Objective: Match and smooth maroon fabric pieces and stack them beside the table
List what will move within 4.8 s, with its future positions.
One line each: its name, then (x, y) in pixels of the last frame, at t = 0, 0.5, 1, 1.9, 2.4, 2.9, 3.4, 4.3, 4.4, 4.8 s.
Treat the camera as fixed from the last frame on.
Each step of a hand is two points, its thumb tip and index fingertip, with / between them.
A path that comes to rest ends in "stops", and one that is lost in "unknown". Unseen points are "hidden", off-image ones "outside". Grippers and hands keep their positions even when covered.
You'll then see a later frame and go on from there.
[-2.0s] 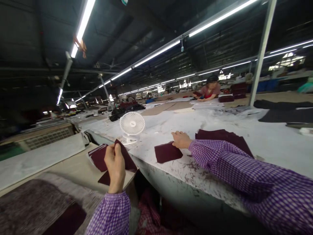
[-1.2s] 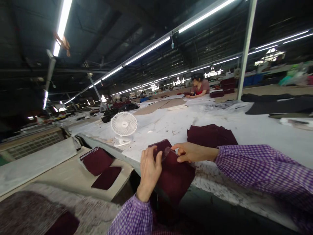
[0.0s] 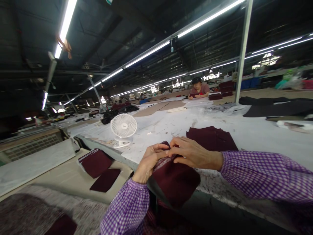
maroon fabric piece: (177, 180) (177, 163) (185, 154) (182, 181) (169, 179) (178, 175) (180, 177) (182, 178) stops
maroon fabric piece: hidden (162, 166) (163, 157) (155, 150) stops
left hand: (172, 152)/(169, 147) (161, 146)/(162, 148) (163, 145)/(164, 144) (158, 146)/(165, 150) (161, 162)/(162, 151) (168, 153)/(167, 151) (173, 155)/(177, 154) (176, 155)/(180, 159) stops
right hand: (175, 159)/(171, 157) (178, 142)/(181, 140) (175, 146)/(174, 145) (178, 166)/(171, 161) (176, 154)/(170, 149) (179, 161)/(186, 157) (185, 155)/(184, 157) (186, 156)/(182, 157) (185, 153)/(181, 154) (183, 155)/(179, 155)

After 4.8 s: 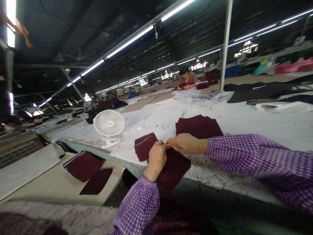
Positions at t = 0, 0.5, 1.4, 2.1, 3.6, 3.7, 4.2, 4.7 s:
maroon fabric piece: (174, 170) (171, 169) (169, 170) (168, 171) (166, 172) (169, 168) (189, 135) (188, 131)
maroon fabric piece: (145, 146) (145, 146) (145, 146) (145, 146) (145, 146) (145, 146) (145, 143) (131, 143)
left hand: (167, 147)/(171, 149) (157, 153)/(162, 155) (157, 153)/(161, 153) (152, 160)/(157, 159) (147, 161)/(149, 162) (148, 159)/(148, 158) (146, 150)/(149, 152) (124, 149)/(126, 150)
right hand: (173, 146)/(169, 147) (173, 147)/(168, 149) (170, 150)/(161, 154) (171, 152)/(157, 157) (165, 156)/(163, 155) (168, 151)/(168, 150) (177, 124)/(174, 123) (156, 149)/(153, 146)

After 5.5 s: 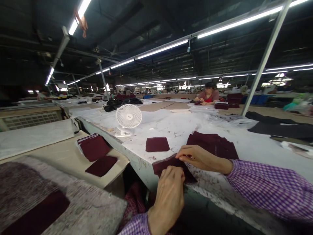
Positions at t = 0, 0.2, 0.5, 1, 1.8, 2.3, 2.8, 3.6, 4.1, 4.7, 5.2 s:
maroon fabric piece: (171, 168) (173, 169) (176, 180) (177, 179) (178, 180) (178, 180) (177, 179) (176, 179) (178, 166) (176, 168) (176, 168)
left hand: (178, 178)/(185, 180) (184, 182)/(187, 181) (171, 158)/(168, 158) (173, 155)/(175, 154) (175, 156)/(178, 159) (175, 156)/(178, 160) (170, 158)/(174, 158) (161, 161)/(165, 162) (165, 154)/(168, 156) (161, 156)/(163, 158) (158, 156)/(160, 155)
right hand: (180, 157)/(177, 157) (182, 167)/(177, 160) (181, 171)/(180, 164) (181, 171)/(180, 164) (182, 167)/(179, 161) (184, 160)/(177, 152) (185, 161)/(176, 154) (180, 161)/(169, 158) (181, 144)/(175, 142) (174, 154)/(166, 154) (174, 156)/(163, 157)

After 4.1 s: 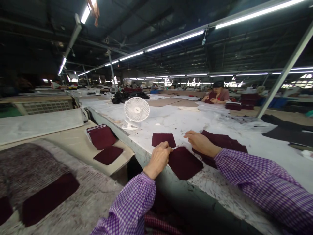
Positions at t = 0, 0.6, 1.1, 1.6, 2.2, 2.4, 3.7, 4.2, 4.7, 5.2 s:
maroon fabric piece: (184, 163) (183, 165) (183, 166) (183, 165) (183, 164) (188, 150) (214, 143) stops
maroon fabric piece: (163, 139) (163, 139) (163, 139) (163, 139) (163, 139) (164, 139) (176, 168) (179, 168) stops
left hand: (171, 150)/(173, 152) (167, 152)/(169, 154) (164, 151)/(166, 151) (163, 152)/(166, 155) (161, 149)/(162, 143) (161, 145)/(162, 146) (181, 149)/(180, 147) (179, 150)/(183, 149) (182, 150)/(184, 153) (177, 151)/(181, 152)
right hand: (188, 142)/(182, 139) (181, 151)/(172, 150) (180, 153)/(168, 153) (180, 153)/(167, 153) (176, 155)/(173, 151) (185, 140)/(185, 141) (187, 172)/(178, 167) (192, 154)/(187, 154) (192, 155)/(188, 154) (190, 155)/(183, 151)

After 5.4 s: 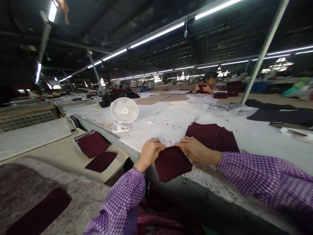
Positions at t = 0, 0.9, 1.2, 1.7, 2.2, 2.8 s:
left hand: (164, 147)/(167, 150) (161, 148)/(163, 151) (160, 148)/(163, 151) (158, 149)/(160, 150) (151, 150)/(153, 149) (147, 150)/(151, 151)
right hand: (183, 149)/(175, 148) (182, 144)/(170, 142) (179, 147)/(170, 148) (173, 148)/(163, 149) (171, 149)/(158, 149) (168, 148)/(155, 150)

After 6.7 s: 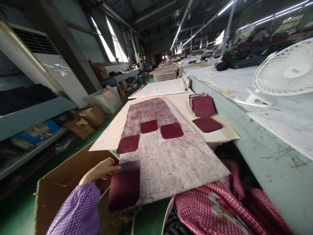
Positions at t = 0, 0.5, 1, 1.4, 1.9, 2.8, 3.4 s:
maroon fabric piece: (125, 185) (124, 186) (266, 215) outside outside hidden hidden
left hand: (121, 165)/(116, 163) (120, 172)/(126, 164) (235, 166)/(233, 152) outside outside outside outside

